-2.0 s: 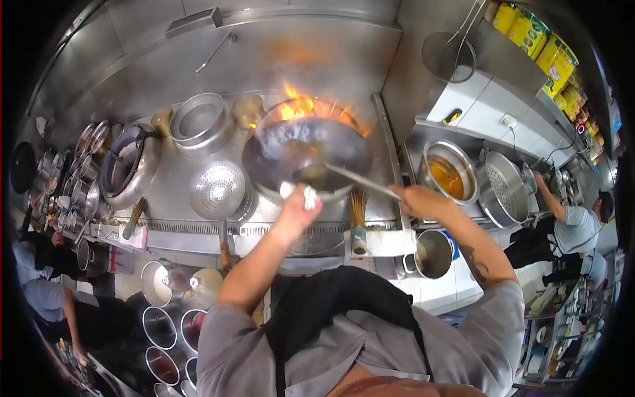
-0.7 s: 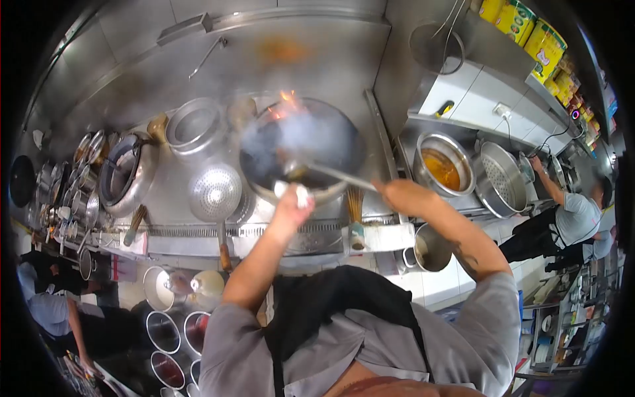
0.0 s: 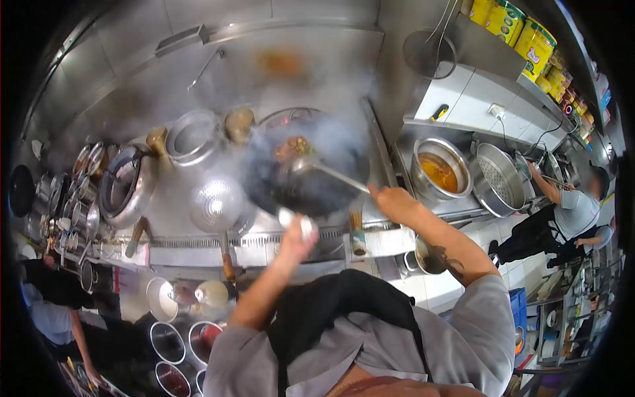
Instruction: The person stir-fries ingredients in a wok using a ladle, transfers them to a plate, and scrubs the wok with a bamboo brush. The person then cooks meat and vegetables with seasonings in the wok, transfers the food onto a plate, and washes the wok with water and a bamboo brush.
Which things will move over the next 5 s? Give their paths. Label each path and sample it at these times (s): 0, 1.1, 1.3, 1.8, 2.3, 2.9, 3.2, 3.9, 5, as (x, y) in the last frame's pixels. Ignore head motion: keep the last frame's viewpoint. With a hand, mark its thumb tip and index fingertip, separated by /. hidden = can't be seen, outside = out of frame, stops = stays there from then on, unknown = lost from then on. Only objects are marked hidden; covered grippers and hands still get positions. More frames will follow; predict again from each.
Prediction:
black wok: (306, 166) (306, 165) (293, 156) (295, 153) (302, 162) (315, 152) stops
long steel ladle with wooden handle: (342, 178) (334, 197) (346, 198) (305, 196) (318, 203) (446, 231) (480, 277) outside outside
white cloth: (299, 222) (272, 220) (263, 211) (257, 207) (267, 212) hidden hidden (451, 290) (464, 380)
left hand: (298, 212)/(304, 215) (279, 211)/(280, 211) (272, 207)/(273, 205) (269, 209)/(268, 201) (275, 207)/(277, 207) (319, 201)/(311, 191) (350, 204)/(349, 201) (460, 286)/(459, 290) (471, 381)/(465, 383)
right hand: (387, 203)/(375, 186) (362, 218)/(343, 216) (363, 216)/(367, 216) (339, 212)/(321, 214) (339, 222)/(323, 218) (445, 259)/(442, 258) (470, 310)/(468, 289) outside outside

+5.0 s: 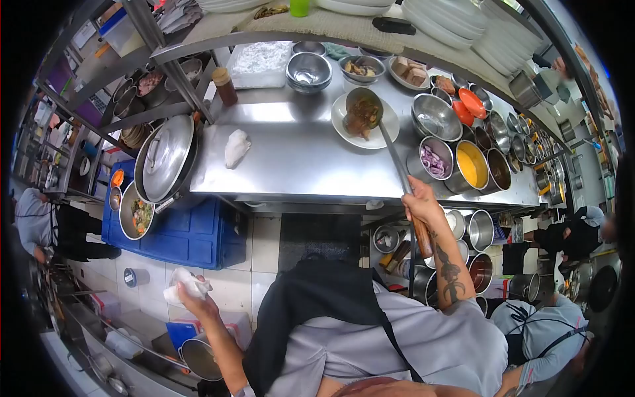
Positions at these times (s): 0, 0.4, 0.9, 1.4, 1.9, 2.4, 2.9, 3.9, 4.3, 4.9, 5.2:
long steel ladle with wooden handle: (394, 159) (390, 161) (398, 166) (395, 171) (392, 173) (388, 185) (226, 222) outside outside outside outside
white cloth: (187, 286) (188, 284) (186, 281) (185, 280) (182, 287) (176, 293) (187, 346) outside outside outside outside
left hand: (177, 282)/(183, 274) (179, 281)/(182, 271) (179, 280)/(178, 268) (181, 277)/(178, 264) (178, 283)/(176, 270) (172, 289)/(172, 277) (176, 349)/(179, 336) outside (368, 392)/outside outside outside
right hand: (404, 198)/(404, 176) (402, 206)/(406, 182) (410, 221)/(415, 196) (409, 228)/(414, 200) (404, 232)/(411, 203) (384, 224)/(385, 206) (269, 244)/(249, 233) outside outside outside outside

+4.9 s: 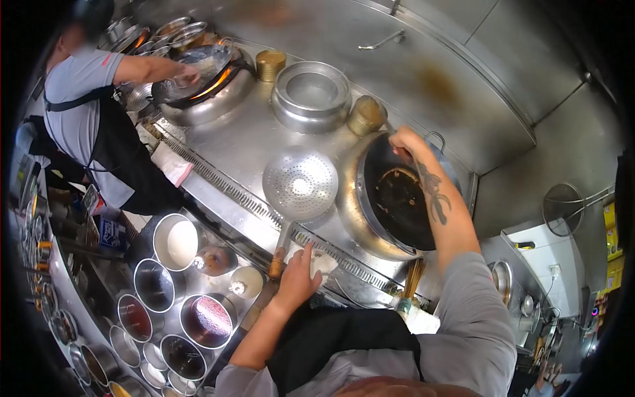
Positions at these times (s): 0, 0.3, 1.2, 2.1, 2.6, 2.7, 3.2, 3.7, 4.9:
long steel ladle with wooden handle: (399, 141) (371, 89) (390, 131) (489, 184) (363, 98) (346, 98) (355, 109) (464, 195) (408, 227)
left hand: (319, 273)/(309, 243) (314, 265)/(308, 237) (371, 255)/(380, 232) (415, 258)/(410, 256) (351, 258)/(356, 237) (323, 262)/(324, 239) (274, 256)/(275, 231) (390, 155)/(391, 156) (417, 217)/(418, 224)
right hand: (393, 142)/(396, 147) (376, 114)/(378, 119) (415, 149)/(395, 145) (482, 228)/(480, 218) (367, 120)/(369, 126) (346, 114)/(348, 119) (373, 115)/(363, 114) (481, 232)/(469, 221) (413, 286)/(421, 277)

